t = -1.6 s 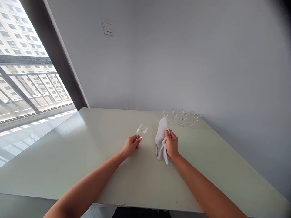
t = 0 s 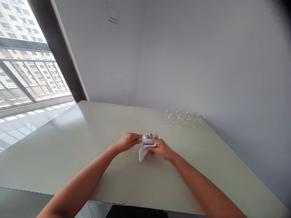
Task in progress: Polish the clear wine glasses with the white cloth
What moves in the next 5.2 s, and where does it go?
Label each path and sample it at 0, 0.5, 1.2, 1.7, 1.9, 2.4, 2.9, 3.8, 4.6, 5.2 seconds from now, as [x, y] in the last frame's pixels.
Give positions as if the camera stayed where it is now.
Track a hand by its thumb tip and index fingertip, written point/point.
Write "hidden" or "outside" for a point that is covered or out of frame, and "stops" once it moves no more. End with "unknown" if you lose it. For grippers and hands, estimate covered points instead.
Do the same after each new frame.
white cloth: [146, 146] [147, 147] [147, 143] [150, 142] [148, 145] [147, 143] [152, 148] [152, 133] [150, 134] [148, 146]
clear wine glass: [145, 139] [146, 139] [145, 137] [148, 136] [147, 137] [146, 138] [147, 145] [148, 138] [149, 133] [148, 132]
left hand: [140, 140]/[143, 140] [142, 140]/[143, 138] [142, 138]/[142, 139] [142, 141]/[144, 136] [142, 139]/[142, 139] [142, 139]/[143, 138] [146, 147]/[141, 152] [143, 145]/[141, 148] [144, 142]/[144, 143] [146, 139]/[146, 136]
right hand: [148, 148]/[144, 144] [150, 146]/[147, 142] [152, 139]/[149, 139] [154, 139]/[151, 139] [152, 141]/[149, 139] [151, 139]/[150, 139] [154, 153]/[150, 150] [151, 142]/[145, 140] [153, 138]/[148, 137] [152, 137]/[148, 141]

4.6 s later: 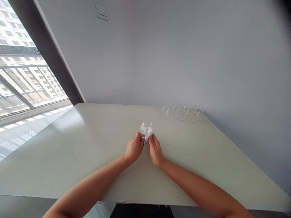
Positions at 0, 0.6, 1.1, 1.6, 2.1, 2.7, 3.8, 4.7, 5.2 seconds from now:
white cloth: [147, 132] [146, 145] [142, 144] [140, 140] [143, 144] [141, 149] [140, 161] [140, 158] [147, 149]
clear wine glass: [146, 131] [145, 131] [135, 136] [131, 131] [127, 129] [131, 133] [153, 113] [155, 112] [155, 112]
left hand: [142, 141]/[142, 142] [144, 137]/[144, 135] [145, 140]/[142, 136] [138, 133]/[137, 133] [135, 130]/[135, 131] [137, 134]/[133, 131] [143, 142]/[142, 136] [141, 149]/[143, 145] [140, 141]/[141, 135]
right hand: [151, 136]/[146, 135] [149, 135]/[146, 139] [143, 144]/[141, 143] [141, 152]/[135, 149] [147, 138]/[144, 137] [143, 140]/[139, 142] [152, 118]/[152, 120] [148, 143]/[150, 150] [152, 145]/[151, 142]

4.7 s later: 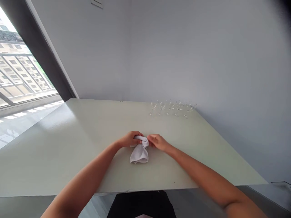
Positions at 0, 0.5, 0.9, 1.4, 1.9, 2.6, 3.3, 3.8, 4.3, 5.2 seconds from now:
white cloth: [140, 151] [147, 143] [150, 134] [152, 134] [216, 140] [172, 155] [136, 129] [109, 111] [14, 146] [130, 149]
left hand: [141, 142]/[143, 139] [140, 135]/[141, 129] [129, 126]/[128, 121] [127, 125]/[126, 121] [128, 125]/[126, 121] [135, 127]/[135, 123] [143, 130]/[140, 123] [118, 115]/[116, 112] [37, 139]/[20, 140] [137, 162]/[131, 147]
right hand: [148, 137]/[149, 143] [151, 139]/[150, 136] [155, 130]/[153, 131] [149, 139]/[145, 131] [208, 138]/[208, 133] [170, 160]/[166, 147] [149, 122]/[146, 120] stops

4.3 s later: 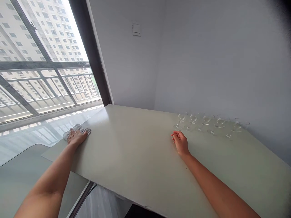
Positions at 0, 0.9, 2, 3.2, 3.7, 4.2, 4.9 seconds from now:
white cloth: [76, 133] [153, 159] [270, 189] [189, 185] stops
clear wine glass: [181, 121] [181, 121] [181, 121] [181, 121] [148, 111] [121, 112] [124, 110]
left hand: [87, 131]/[79, 130] [158, 176]/[154, 158] [150, 163]/[145, 154] [181, 126]/[175, 119] [150, 116]/[150, 114] [125, 113]/[124, 113] [169, 124]/[167, 120]
right hand: [174, 135]/[173, 133] [174, 135]/[172, 131] [236, 174]/[244, 177] [172, 158]/[179, 166] [175, 158]/[184, 166] stops

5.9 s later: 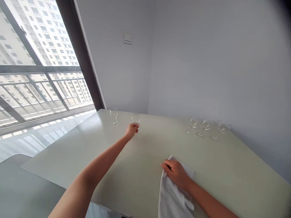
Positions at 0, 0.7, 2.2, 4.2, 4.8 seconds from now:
clear wine glass: [136, 121] [108, 122] stops
clear wine glass: [193, 125] [193, 125] [187, 126] [103, 127] [103, 127]
clear wine glass: [205, 127] [205, 127] [205, 127] [206, 128] [181, 130]
left hand: [139, 127]/[139, 126] [112, 123]/[112, 124] [132, 141]/[132, 138] [100, 137]/[96, 135] [100, 137]/[97, 132]
right hand: [162, 164]/[171, 171] [162, 164]/[171, 171] [182, 126]/[182, 126] [199, 132]/[204, 130] [176, 134]/[176, 132]

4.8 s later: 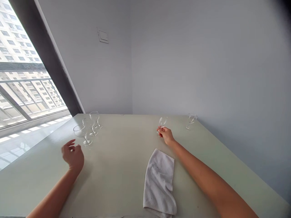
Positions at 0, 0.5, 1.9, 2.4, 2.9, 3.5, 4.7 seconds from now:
clear wine glass: [162, 125] [131, 144] [70, 145] stops
clear wine glass: [191, 121] [191, 121] [191, 121] [175, 123] [157, 126] [109, 153] [61, 161]
left hand: [79, 146]/[76, 140] [137, 149]/[137, 144] unknown
right hand: [158, 130]/[158, 128] [131, 152]/[131, 139] [189, 130]/[191, 127] unknown

